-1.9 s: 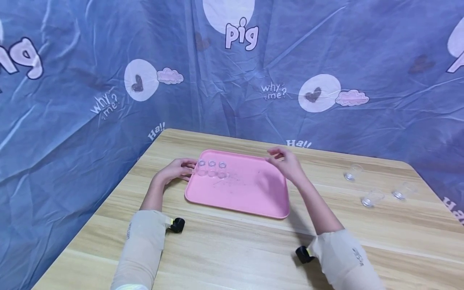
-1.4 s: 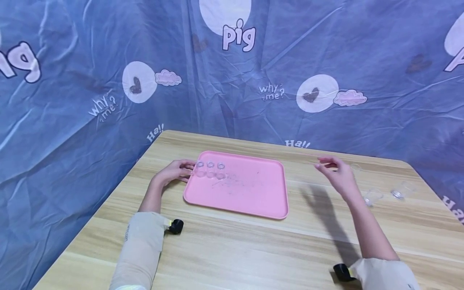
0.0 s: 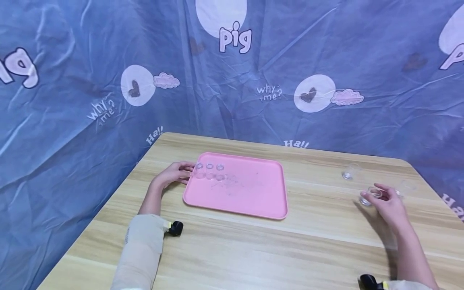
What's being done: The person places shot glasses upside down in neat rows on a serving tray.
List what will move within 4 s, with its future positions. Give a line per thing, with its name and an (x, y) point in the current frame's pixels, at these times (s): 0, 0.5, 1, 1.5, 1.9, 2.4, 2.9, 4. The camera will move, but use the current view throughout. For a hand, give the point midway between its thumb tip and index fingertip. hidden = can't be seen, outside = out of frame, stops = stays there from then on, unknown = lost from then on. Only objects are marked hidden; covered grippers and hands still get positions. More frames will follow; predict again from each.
clear shot glass: (370, 197) (369, 197) (369, 196) (369, 197) (367, 196) (362, 193) (350, 185) (296, 167)
right hand: (377, 190) (373, 196) (374, 199) (374, 201) (372, 201) (367, 196) (354, 188) (300, 170)

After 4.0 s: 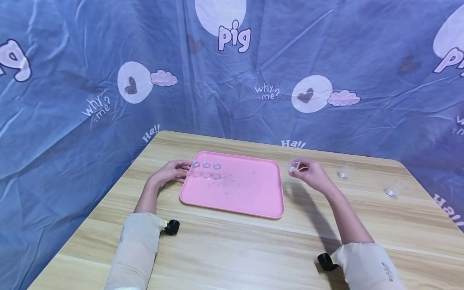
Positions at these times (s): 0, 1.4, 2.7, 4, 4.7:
clear shot glass: (294, 166) (250, 163) (238, 170) (228, 172) (228, 171)
right hand: (297, 169) (251, 165) (246, 167) (230, 168) (230, 167)

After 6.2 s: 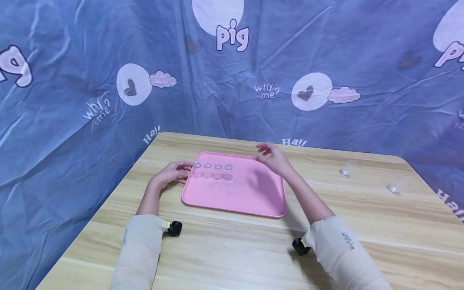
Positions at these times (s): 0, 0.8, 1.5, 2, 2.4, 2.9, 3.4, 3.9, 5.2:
clear shot glass: (347, 169) (347, 169) (347, 169) (348, 170) (347, 170) (347, 171) (347, 170) (341, 165) (302, 160)
right hand: (261, 152) (341, 153) (366, 166) (353, 170) (353, 173) (353, 174) (351, 173) (345, 169) (308, 164)

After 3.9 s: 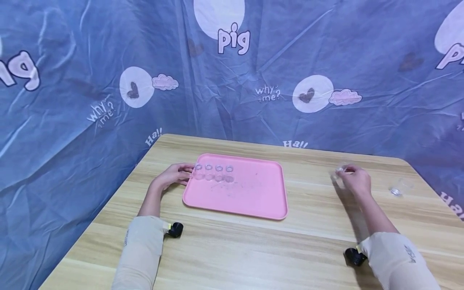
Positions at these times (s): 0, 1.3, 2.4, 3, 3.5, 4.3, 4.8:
clear shot glass: (342, 168) (303, 162) (261, 162) (248, 162) (248, 162) (248, 162) (250, 168)
right hand: (346, 171) (308, 166) (266, 166) (252, 168) (255, 167) (258, 162) (258, 161)

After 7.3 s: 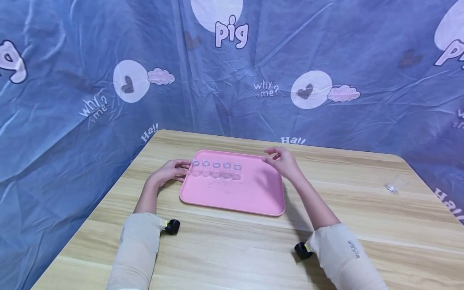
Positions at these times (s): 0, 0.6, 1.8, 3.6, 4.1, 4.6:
right hand: (270, 156) (327, 154) (411, 184) unknown

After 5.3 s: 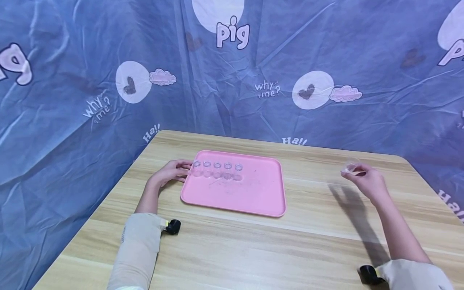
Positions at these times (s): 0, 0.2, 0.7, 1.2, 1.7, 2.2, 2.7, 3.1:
clear shot glass: (349, 168) (341, 166) (321, 164) (302, 163) (285, 163) (273, 165) (260, 169) (257, 171)
right hand: (354, 173) (345, 170) (326, 167) (308, 168) (289, 168) (277, 171) (271, 172) (269, 172)

